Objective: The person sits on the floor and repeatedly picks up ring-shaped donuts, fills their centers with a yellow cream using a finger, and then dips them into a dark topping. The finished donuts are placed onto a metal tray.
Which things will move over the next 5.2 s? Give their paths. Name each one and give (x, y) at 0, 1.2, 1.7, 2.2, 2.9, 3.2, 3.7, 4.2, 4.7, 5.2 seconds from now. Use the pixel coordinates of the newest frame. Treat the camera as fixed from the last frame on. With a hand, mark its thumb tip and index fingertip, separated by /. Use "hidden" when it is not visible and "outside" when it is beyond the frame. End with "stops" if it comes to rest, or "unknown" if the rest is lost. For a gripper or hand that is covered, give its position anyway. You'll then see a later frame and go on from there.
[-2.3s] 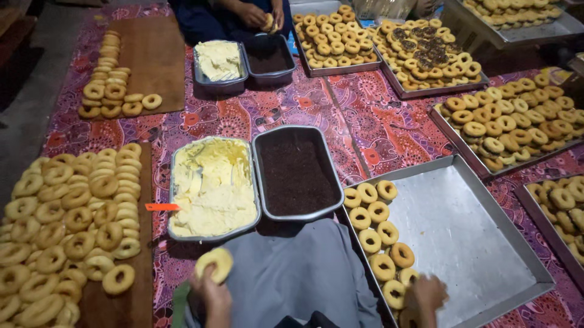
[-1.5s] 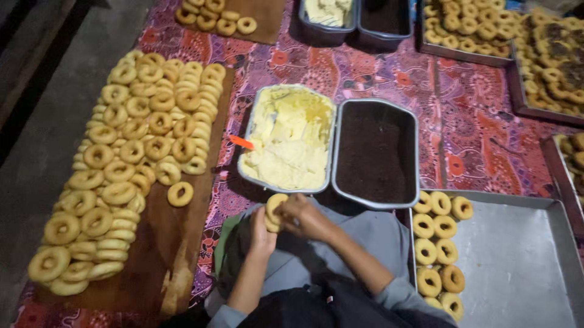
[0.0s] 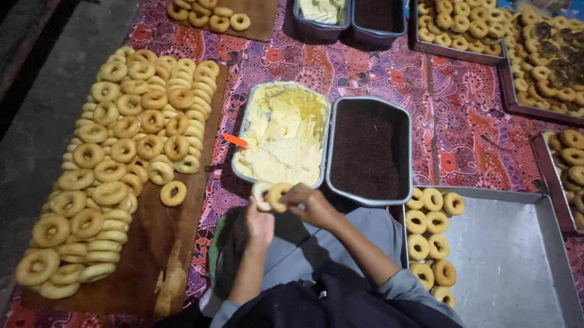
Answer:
golden ring donut: (280, 196) (369, 162) (482, 278) (451, 319) (444, 324) stops
golden ring donut: (262, 195) (367, 172) hidden hidden hidden hidden hidden hidden hidden hidden
golden ring donut: (173, 193) (173, 193) (173, 193) (173, 193) (173, 193) (173, 193) (173, 193) (173, 193) (183, 176) (280, 233)
golden ring donut: (161, 172) (161, 172) (161, 172) (161, 172) (161, 172) (161, 172) (161, 172) (161, 172) (159, 171) (272, 239)
left hand: (250, 197)/(262, 187) (357, 168)/(366, 165) (320, 178)/(315, 163) (207, 232)/(200, 228) (221, 226)/(215, 222) (219, 223)/(213, 218) (201, 232)/(193, 228) (167, 204)/(164, 213) (183, 177)/(172, 172) (257, 238)/(265, 231)
right hand: (291, 209)/(282, 199) (391, 165)/(399, 155) (485, 277)/(491, 276) (452, 311)/(448, 302) (453, 313)/(453, 311) (471, 294)/(465, 298) (459, 254)/(449, 254) (464, 248)/(465, 240) (419, 217)/(423, 212) (273, 247)/(273, 220)

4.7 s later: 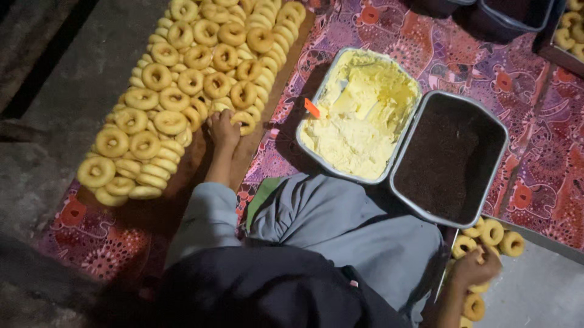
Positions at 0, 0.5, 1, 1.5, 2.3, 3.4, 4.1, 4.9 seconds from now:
golden ring donut: (243, 123) (333, 217) (414, 255) (405, 244) (328, 177) (325, 171) (410, 175) (438, 178)
golden ring donut: (220, 110) (323, 220) (396, 256) (387, 246) (305, 185) (308, 180) (367, 185) (431, 185)
left hand: (239, 122)/(230, 114) (303, 211)/(309, 205) (262, 193)/(237, 180) (301, 162)/(289, 143) (295, 173)/(310, 173) (295, 166)/(311, 162) (356, 175)/(367, 174) (418, 175)/(430, 173)
right hand: (478, 246)/(485, 242) (320, 228)/(330, 202) (407, 256)/(411, 242) (397, 247)/(403, 231) (333, 189)/(335, 173) (337, 176)/(337, 162) (409, 181)/(414, 172) (457, 188)/(470, 179)

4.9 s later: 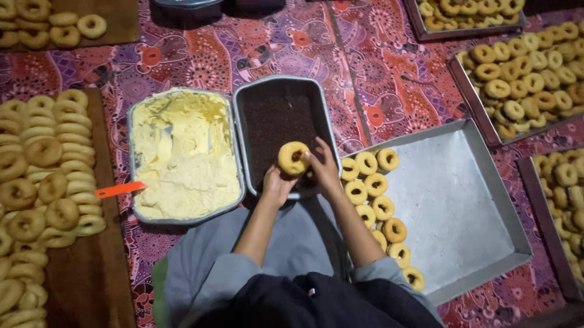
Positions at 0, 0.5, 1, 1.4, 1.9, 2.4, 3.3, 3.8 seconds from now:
golden ring donut: (294, 158) (410, 186) (395, 181) stops
golden ring donut: outside outside outside outside (129, 277) (156, 282) (132, 224) (114, 276)
golden ring donut: hidden hidden hidden hidden (184, 250) (190, 241) (187, 228) (186, 238)
left hand: (283, 163)/(292, 154) (204, 218)/(193, 208) (84, 217)/(44, 230) (57, 211)/(24, 211) (179, 256)/(159, 249) (185, 234)/(177, 230) (168, 236)/(177, 220) (166, 235)/(180, 218)
right hand: (308, 158)/(313, 144) (417, 183)/(418, 181) (393, 177)/(408, 171) (373, 183)/(382, 178) (210, 231)/(209, 224) (208, 246)/(205, 229) (187, 209)/(181, 198) (181, 237)/(172, 224)

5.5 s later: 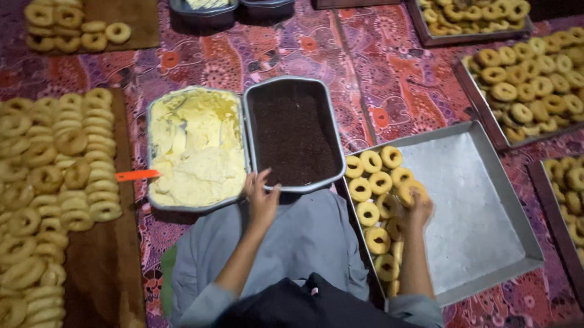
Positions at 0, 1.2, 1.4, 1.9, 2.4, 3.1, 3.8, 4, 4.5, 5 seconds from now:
golden ring donut: (412, 192) (405, 212) stops
golden ring donut: hidden (165, 272) (229, 237) (195, 234) (191, 200) (223, 192) (313, 151) (296, 140) (412, 195) (410, 238)
golden ring donut: hidden hidden (202, 242) (198, 244) (204, 221) (217, 209) (287, 144) hidden hidden hidden
left hand: (276, 191)/(266, 176) (148, 281)/(138, 288) (197, 248)/(189, 246) (178, 231)/(191, 223) (182, 225)/(198, 211) (204, 210)/(215, 196) (281, 143)/(284, 142) (287, 153)/(296, 147) (284, 172)/(272, 155) (137, 257)/(109, 262)
right hand: (405, 192)/(411, 186) (256, 228)/(253, 216) (226, 227)/(229, 220) (207, 252)/(196, 242) (203, 210)/(197, 203) (234, 204)/(227, 193) (320, 155)/(318, 148) (304, 149)/(304, 140) (421, 200)/(416, 197) (417, 234)/(418, 233)

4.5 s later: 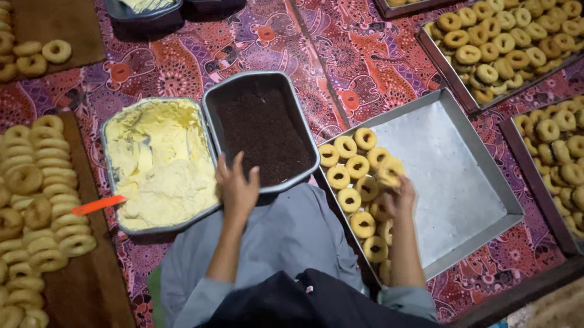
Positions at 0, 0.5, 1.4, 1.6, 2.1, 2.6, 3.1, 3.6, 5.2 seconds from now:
golden ring donut: (390, 171) (396, 212) stops
golden ring donut: hidden hidden (205, 240) (184, 241) (181, 182) (176, 194) (178, 222) (286, 152) hidden
golden ring donut: hidden hidden (186, 254) (187, 252) (180, 235) (185, 229) (191, 232) (259, 165) hidden
golden ring donut: hidden hidden (40, 263) (40, 263) (40, 263) (40, 263) (40, 263) (40, 263) (31, 248)
left hand: (255, 171)/(240, 155) (120, 281)/(90, 292) (180, 257)/(174, 250) (167, 247)/(174, 244) (155, 239)/(174, 224) (164, 239)/(176, 222) (174, 234)/(185, 218) (257, 162)/(253, 164) (66, 241)/(33, 250)
right hand: (400, 175)/(395, 172) (400, 209)/(401, 207) (205, 236)/(203, 223) (195, 246)/(191, 223) (188, 189)/(182, 183) (180, 217)/(173, 207) (189, 223)/(185, 216) (295, 149)/(290, 146) unknown

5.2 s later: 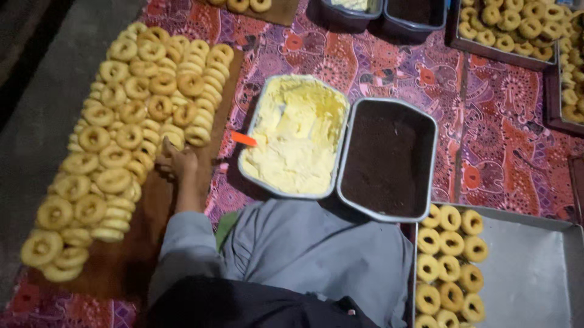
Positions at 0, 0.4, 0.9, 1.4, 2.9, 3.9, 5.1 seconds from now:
golden ring donut: (172, 142) (194, 184) (274, 219) (265, 200) (393, 167) outside hidden
golden ring donut: hidden hidden (269, 223) (266, 205) (377, 175) hidden hidden
golden ring donut: (196, 136) (196, 136) (196, 136) (196, 136) (196, 136) (196, 136) (221, 188)
left hand: (188, 150)/(165, 143) (195, 180)/(176, 184) (260, 205)/(269, 204) (254, 194)/(266, 187) (367, 167)/(378, 165) (262, 207)/(257, 201) (219, 186)/(219, 181)

